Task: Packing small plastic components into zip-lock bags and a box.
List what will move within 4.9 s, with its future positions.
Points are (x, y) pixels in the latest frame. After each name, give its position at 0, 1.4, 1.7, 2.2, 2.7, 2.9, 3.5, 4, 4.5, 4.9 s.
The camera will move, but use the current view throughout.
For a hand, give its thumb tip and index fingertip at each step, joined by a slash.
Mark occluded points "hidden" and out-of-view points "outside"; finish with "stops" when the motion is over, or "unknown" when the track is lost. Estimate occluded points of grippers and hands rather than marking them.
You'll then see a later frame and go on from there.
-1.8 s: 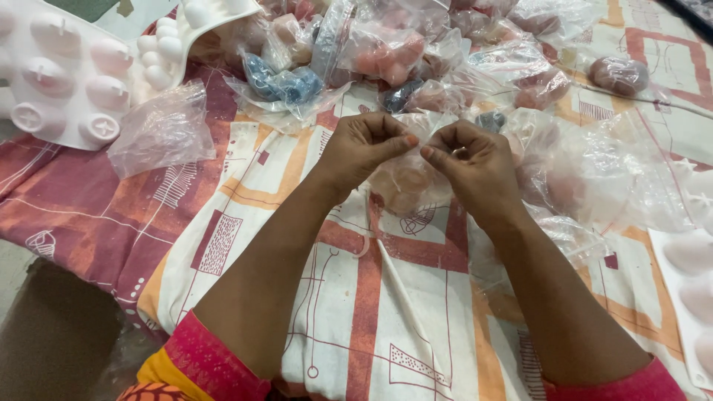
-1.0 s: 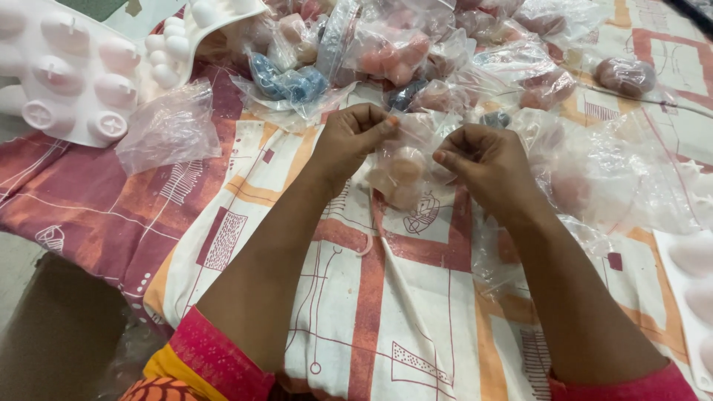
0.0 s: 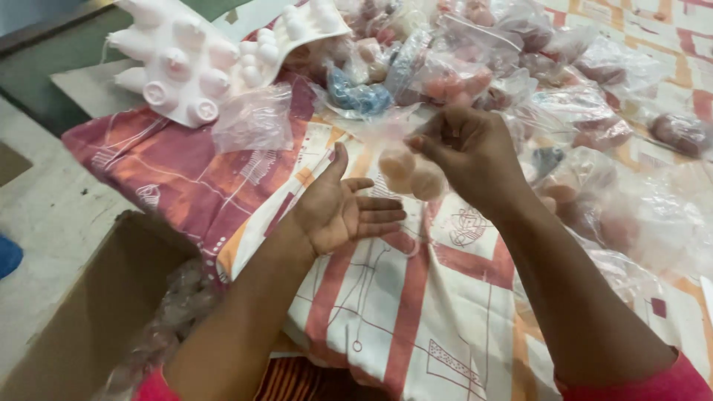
zip-lock bag with cream pieces: (408, 165) (177, 343) hidden hidden hidden hidden hidden hidden hidden hidden
zip-lock bag with pink and mauve pieces: (618, 278) (618, 278) (618, 278) (618, 278) (618, 278) (603, 264) (572, 188) (579, 193) (553, 189) (555, 181)
left hand: (339, 144)/(369, 182) (174, 356)/(156, 348) (185, 356)/(176, 346) (291, 246)/(280, 211) (546, 250)/(585, 255) (524, 242)/(581, 236) (517, 167)/(529, 188) (535, 180)/(529, 172) (516, 163)/(515, 159) (523, 188)/(516, 172)
right hand: (414, 141)/(418, 141) (160, 352)/(169, 323) (140, 356)/(145, 322) (287, 225)/(285, 211) (618, 265)/(610, 241) (601, 255)/(590, 230) (641, 159)/(614, 165) (597, 166)/(593, 176) (581, 174)/(576, 175) (583, 166)/(574, 164)

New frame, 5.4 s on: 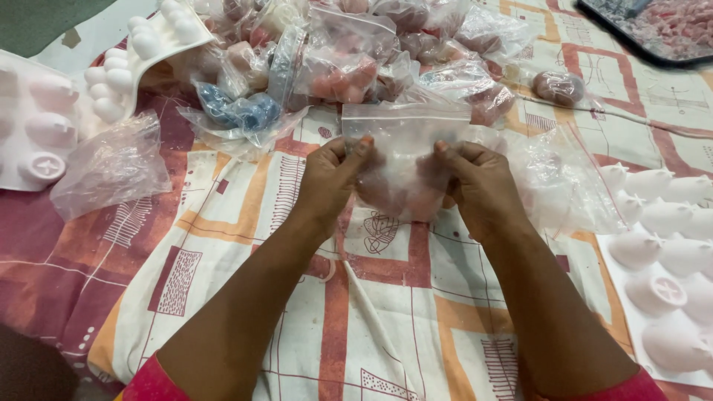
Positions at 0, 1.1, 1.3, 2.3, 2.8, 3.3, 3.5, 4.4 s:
zip-lock bag with pink and mauve pieces: (403, 165) (401, 184) (400, 186) (401, 197) (401, 188) (370, 196) (283, 229) outside
left hand: (368, 145)/(370, 154) (371, 158)/(364, 132) (368, 151)/(361, 147) (386, 192)/(373, 166) (371, 162)/(369, 162) (343, 168)/(328, 147) (261, 203)/(244, 163) outside
right hand: (440, 145)/(432, 159) (433, 161)/(437, 143) (435, 156)/(437, 154) (425, 179)/(424, 169) (436, 158)/(431, 151) (415, 158)/(411, 159) (328, 195)/(324, 181) outside

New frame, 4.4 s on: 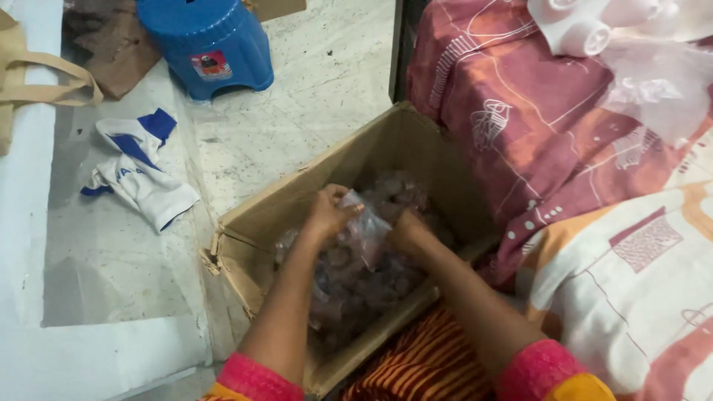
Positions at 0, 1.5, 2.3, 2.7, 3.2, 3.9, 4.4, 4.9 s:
left hand: (362, 207)/(347, 191) outside outside outside outside outside outside outside
right hand: (382, 245)/(391, 236) outside outside outside outside outside outside outside

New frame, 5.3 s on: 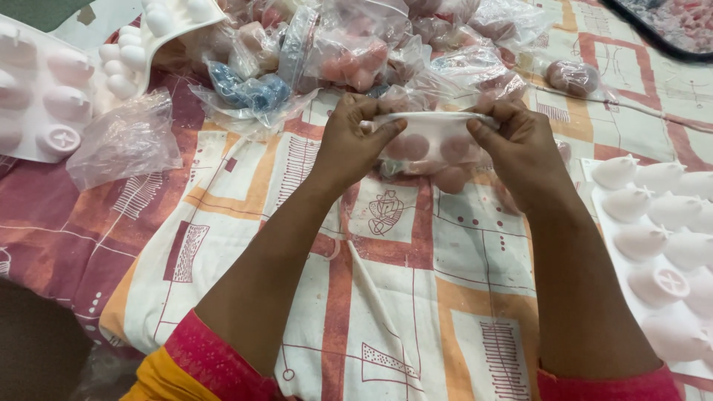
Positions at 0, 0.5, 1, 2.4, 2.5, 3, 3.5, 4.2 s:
zip-lock bag with dark mauve pieces: (432, 140) (425, 139) (354, 154) (108, 340) (131, 328) hidden hidden hidden
zip-lock bag with pink pieces and one cream piece: (504, 196) hidden hidden hidden hidden hidden hidden (523, 214)
left hand: (403, 123)/(395, 111) (394, 106)/(391, 109) (322, 114)/(328, 116) (113, 331)/(100, 330) (132, 320)/(116, 318) (162, 339)/(143, 314) (14, 283)/(18, 245) (457, 203)/(464, 176)
right hand: (472, 126)/(466, 115) (470, 114)/(464, 102) (402, 148)/(402, 129) (160, 340)/(148, 312) (181, 325)/(178, 305) (138, 335)/(141, 330) (66, 275)/outside (552, 239)/(559, 224)

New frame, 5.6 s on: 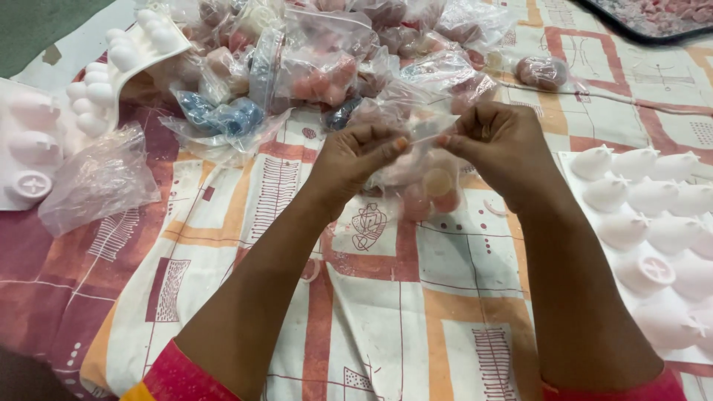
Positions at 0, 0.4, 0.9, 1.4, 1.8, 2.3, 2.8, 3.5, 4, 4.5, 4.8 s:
zip-lock bag with pink pieces and one cream piece: (426, 178) (421, 169) (417, 167) (418, 170) (416, 172) (410, 164) (400, 160) (400, 166) (400, 164) (398, 168) (387, 162)
left hand: (400, 147)/(404, 142) (397, 154)/(393, 126) (389, 140)/(391, 142) (392, 143)/(393, 140) (398, 150)/(401, 146) (376, 128)/(354, 115) (373, 132)/(370, 113) (368, 137)/(369, 127) (383, 157)/(384, 130) (374, 147)/(366, 141) (347, 129)/(355, 136)
right hand: (446, 135)/(452, 133) (448, 131)/(452, 133) (455, 132)/(460, 132) (450, 140)/(445, 137) (429, 147)/(432, 144) (442, 133)/(458, 131) (431, 145)/(429, 121) (437, 140)/(437, 130) (420, 156)/(414, 136) (419, 148)/(420, 145) (413, 139)/(409, 129)

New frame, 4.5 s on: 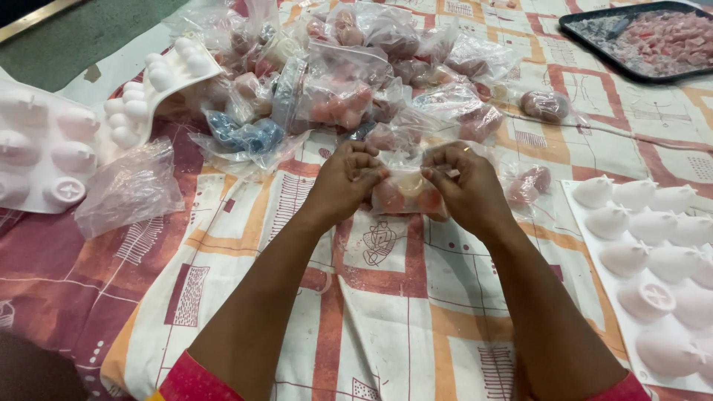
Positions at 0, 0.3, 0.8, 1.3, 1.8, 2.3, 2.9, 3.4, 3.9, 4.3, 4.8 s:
zip-lock bag with pink pieces and one cream piece: (407, 189) (397, 184) (37, 383) outside hidden hidden hidden hidden hidden hidden hidden
zip-lock bag with peach pieces: hidden hidden (468, 190) (468, 190) (468, 190) (468, 190) (468, 190) (427, 189) (403, 193) (382, 203) (367, 194)
left hand: (385, 170)/(378, 164) (363, 152)/(368, 159) outside outside outside (131, 346)/(127, 314) (404, 183)/(403, 164) (413, 176)/(407, 170) (401, 184)/(400, 171) (382, 188)/(384, 153) (351, 166)/(343, 133)
right hand: (427, 172)/(428, 169) (422, 164)/(419, 155) (97, 340)/(91, 327) outside outside (133, 360)/(114, 333) (484, 155)/(501, 138) (464, 165)/(451, 153) (434, 186)/(428, 154) (403, 179)/(400, 162) (398, 248)/(401, 226)

